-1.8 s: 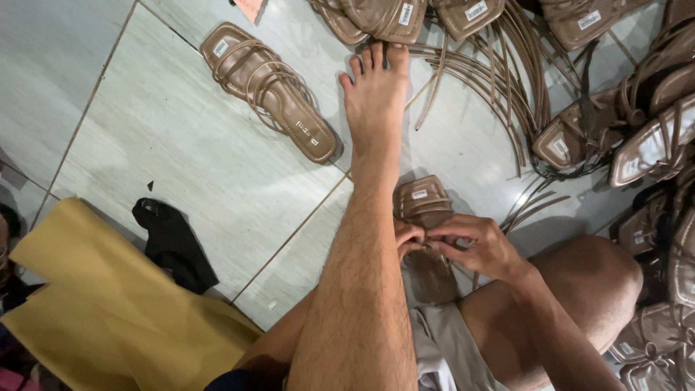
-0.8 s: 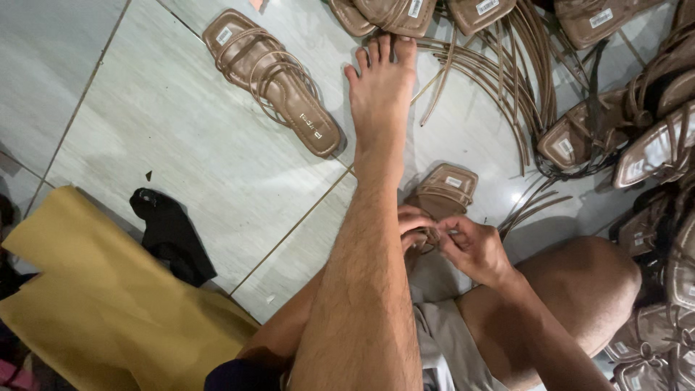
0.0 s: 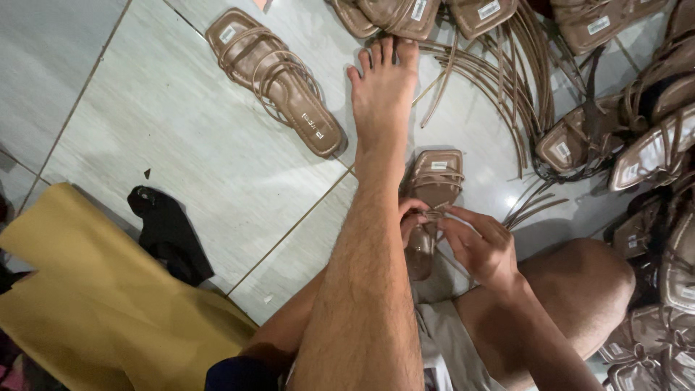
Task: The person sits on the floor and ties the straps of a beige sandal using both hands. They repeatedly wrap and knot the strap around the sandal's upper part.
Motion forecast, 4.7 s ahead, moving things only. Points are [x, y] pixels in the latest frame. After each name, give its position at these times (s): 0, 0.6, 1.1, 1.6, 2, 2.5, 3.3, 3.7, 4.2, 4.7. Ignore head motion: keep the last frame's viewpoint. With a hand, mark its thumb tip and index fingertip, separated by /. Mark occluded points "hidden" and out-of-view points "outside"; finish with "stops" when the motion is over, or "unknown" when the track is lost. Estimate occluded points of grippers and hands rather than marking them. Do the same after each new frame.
beige strappy sandal: [429, 212] [432, 208] [434, 213] [442, 212] [441, 208] [440, 210] [443, 215] stops
right hand: [450, 227]/[447, 221] [440, 221]/[441, 219] [449, 227]/[446, 221] [452, 230]/[455, 219] [457, 224]/[452, 221] [458, 229]/[452, 212] [456, 213]/[454, 204] [463, 221]/[458, 211] [441, 229]/[448, 218] [441, 229]/[449, 216]

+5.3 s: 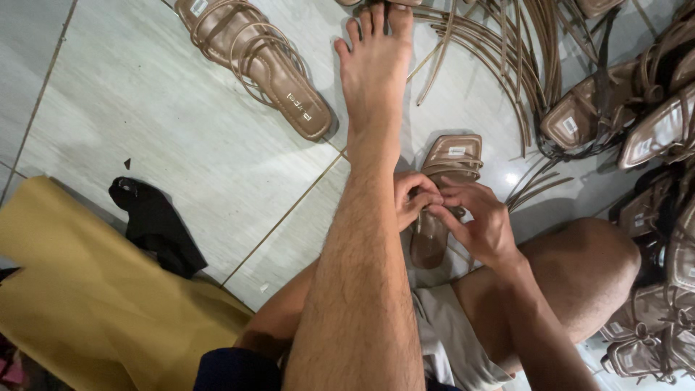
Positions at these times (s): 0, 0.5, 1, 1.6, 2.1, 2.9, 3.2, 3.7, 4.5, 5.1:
left hand: [382, 55]/[391, 11] [391, 43]/[393, 13] [386, 44]/[394, 8] [386, 46]/[386, 22] [388, 51]/[390, 22] [437, 193]/[434, 192] [442, 212]/[442, 195] [443, 208]/[441, 200] [444, 194]/[438, 192] [434, 186]/[429, 189]
right hand: [434, 212]/[440, 200] [438, 217]/[448, 202] [467, 217]/[468, 216] [462, 210]/[463, 204] [458, 212]/[458, 207] [458, 209]/[469, 193] [471, 208]/[466, 194] [464, 208]/[460, 202] [444, 207]/[452, 189] [439, 208]/[442, 209]

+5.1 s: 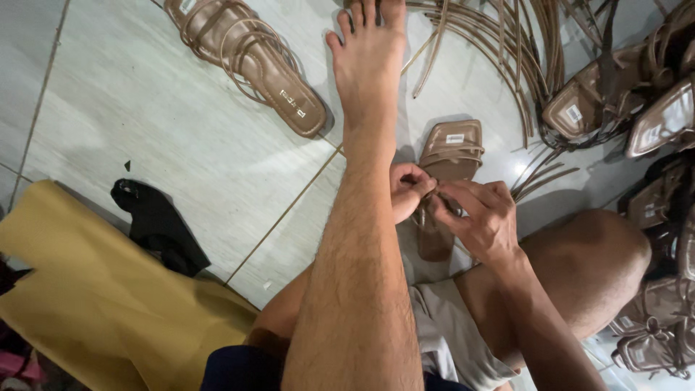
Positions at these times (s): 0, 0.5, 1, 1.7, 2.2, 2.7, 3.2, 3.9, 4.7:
left hand: [435, 180]/[429, 182] [442, 185]/[435, 185] [437, 184]/[432, 185] [438, 185]/[429, 191] [437, 183]/[429, 189] [440, 192]/[440, 189] [457, 215]/[452, 192] [452, 205]/[449, 193] [445, 208]/[441, 186]
right hand: [439, 203]/[441, 204] [444, 195]/[450, 186] [439, 202]/[441, 196] [442, 199]/[442, 200] [437, 205]/[438, 201] [439, 211]/[447, 191] [459, 210]/[461, 199] [467, 201]/[469, 209] [461, 203]/[457, 187]

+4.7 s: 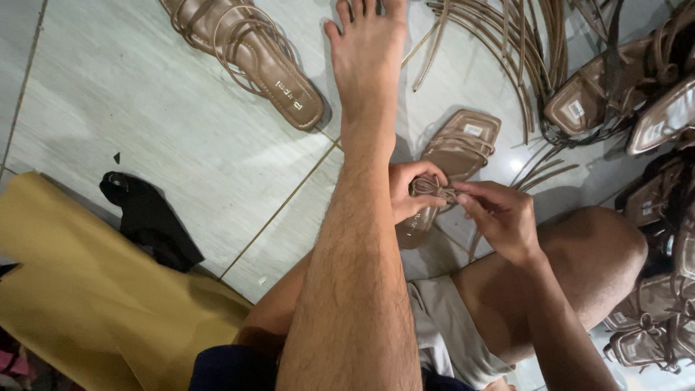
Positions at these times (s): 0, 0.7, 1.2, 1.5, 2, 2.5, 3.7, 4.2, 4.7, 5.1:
beige strappy sandal: [446, 178] [449, 170] [452, 160] [448, 158] [447, 161] [446, 163] [446, 164] stops
left hand: [445, 204]/[441, 181] [448, 190]/[440, 179] [447, 187]/[438, 161] [428, 171]/[431, 158] [439, 174]/[439, 148] [448, 178]/[444, 165] [443, 175]/[443, 164] [422, 98]/[423, 65] [376, 36]/[382, 2] [375, 32]/[382, 0]
right hand: [461, 199]/[457, 183] [452, 188]/[456, 180] [466, 179]/[464, 174] [464, 179]/[461, 177] [468, 173]/[462, 156] [459, 172]/[454, 164] [462, 180]/[457, 184] [449, 193]/[457, 184] [442, 190]/[453, 186] [440, 190]/[447, 197]

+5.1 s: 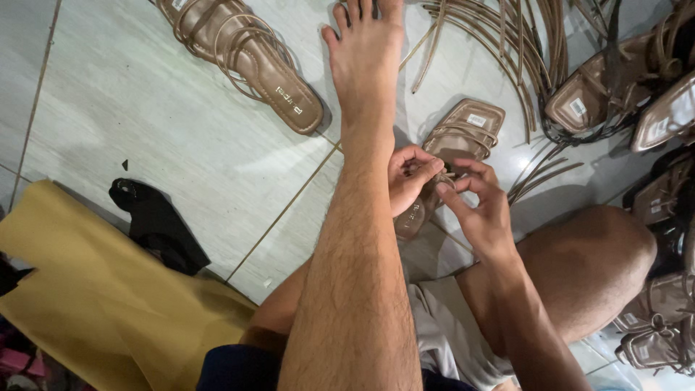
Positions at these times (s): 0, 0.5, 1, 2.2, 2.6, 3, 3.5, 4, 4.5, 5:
left hand: [370, 33]/[376, 1] [374, 26]/outside [371, 28]/outside [376, 27]/outside [373, 24]/outside [372, 24]/outside [374, 26]/outside [374, 26]/outside [383, 25]/outside [381, 24]/outside
right hand: [440, 190]/[447, 197] [437, 193]/[444, 201] [442, 187]/[440, 184] [457, 182]/[449, 179] [444, 196]/[441, 193] [448, 187]/[444, 196] [461, 192]/[461, 185] [449, 182]/[454, 167] [465, 177]/[455, 165] [453, 185]/[451, 174]

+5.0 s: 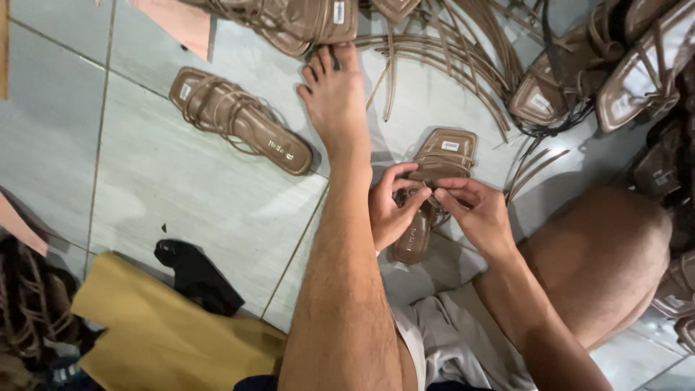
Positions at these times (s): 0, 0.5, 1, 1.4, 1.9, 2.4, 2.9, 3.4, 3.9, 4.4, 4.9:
beige strappy sandal: [432, 194] [434, 193] [432, 197] [430, 198] [430, 204] [412, 219] [414, 218] [414, 216] [416, 207] stops
thin beige strap: hidden hidden hidden hidden [501, 213] [501, 213] [499, 212] [511, 208] [548, 183] [524, 165] [537, 168]
left hand: [346, 71]/[336, 47] [342, 71]/[336, 48] [343, 72]/[333, 50] [342, 70]/[332, 51] [341, 69]/[328, 52] [336, 71]/[319, 57] [340, 70]/[325, 55] [339, 76]/[332, 53] [342, 72]/[336, 49] stops
right hand: [441, 196]/[441, 186] [462, 206]/[466, 181] [448, 216]/[440, 193] [440, 216]/[453, 179] [537, 184]/[555, 179] [515, 182]/[523, 180] [511, 178]/[520, 175] [534, 180]/[528, 175] [579, 151]/[590, 132] [567, 133]/[590, 111] [571, 125]/[589, 95]

